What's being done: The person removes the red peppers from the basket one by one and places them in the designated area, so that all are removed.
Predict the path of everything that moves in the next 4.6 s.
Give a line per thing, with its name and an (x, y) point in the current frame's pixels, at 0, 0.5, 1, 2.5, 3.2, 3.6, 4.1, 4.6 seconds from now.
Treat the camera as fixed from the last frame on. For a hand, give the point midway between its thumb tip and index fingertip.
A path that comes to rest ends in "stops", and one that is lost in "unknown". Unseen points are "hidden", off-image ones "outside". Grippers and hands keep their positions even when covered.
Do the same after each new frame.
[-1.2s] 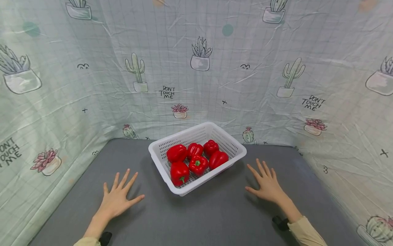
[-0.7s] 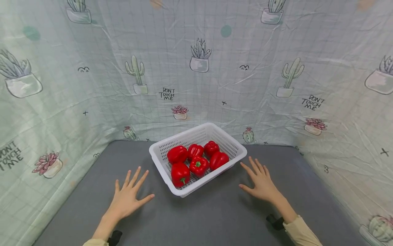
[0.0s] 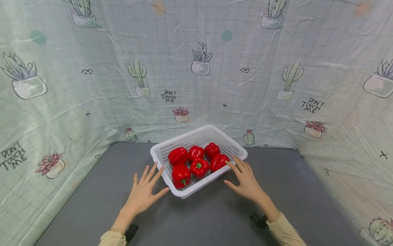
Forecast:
red bell pepper: (200, 167) (200, 167) (200, 167) (200, 167) (198, 167) (197, 166) (196, 163) (198, 159)
right hand: (224, 173) (212, 167) (204, 165) (192, 169) (192, 169) (192, 168) (191, 163) (194, 160)

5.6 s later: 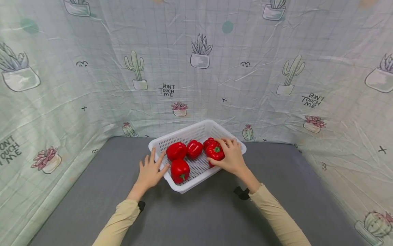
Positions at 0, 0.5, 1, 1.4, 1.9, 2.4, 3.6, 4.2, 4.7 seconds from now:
red bell pepper: (215, 151) (228, 150) (244, 151) (253, 153) (257, 151) (258, 150) (256, 153) stops
right hand: (210, 150) (223, 149) (242, 148) (252, 148) (256, 146) (257, 143) (255, 151) stops

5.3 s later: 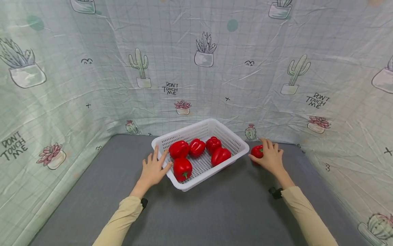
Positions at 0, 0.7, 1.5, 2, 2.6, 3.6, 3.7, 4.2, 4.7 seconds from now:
right hand: (254, 147) (232, 152) (202, 162) (188, 166) (179, 169) (182, 169) (183, 169) stops

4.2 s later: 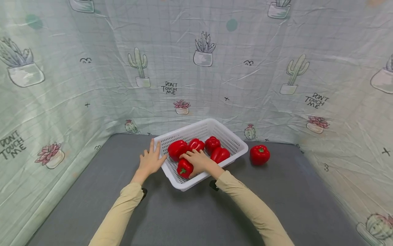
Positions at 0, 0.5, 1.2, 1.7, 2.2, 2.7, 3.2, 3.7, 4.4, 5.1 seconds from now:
red bell pepper: (185, 167) (186, 167) (189, 161) (195, 157) (202, 155) (215, 153) (226, 155) (238, 158) (259, 165) (276, 163)
right hand: (184, 168) (184, 167) (186, 162) (192, 158) (199, 154) (211, 153) (223, 154) (235, 156) (258, 163) (276, 159)

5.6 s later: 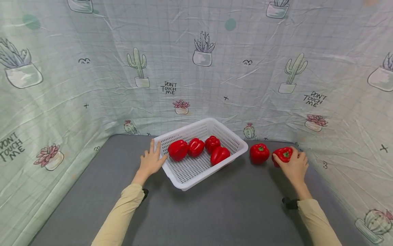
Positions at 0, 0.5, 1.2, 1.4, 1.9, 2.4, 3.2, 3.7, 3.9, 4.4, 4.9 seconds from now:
right hand: (283, 152) (284, 147) (281, 146) (279, 147) (276, 147) (277, 149) (277, 148) (281, 146) (281, 146) (268, 145) (248, 145)

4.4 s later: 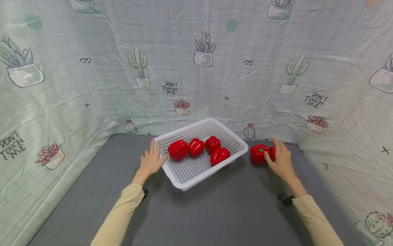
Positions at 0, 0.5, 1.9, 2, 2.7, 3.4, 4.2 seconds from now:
right hand: (268, 146) (248, 146) (217, 148) (215, 149) (212, 151) (213, 151) (216, 151)

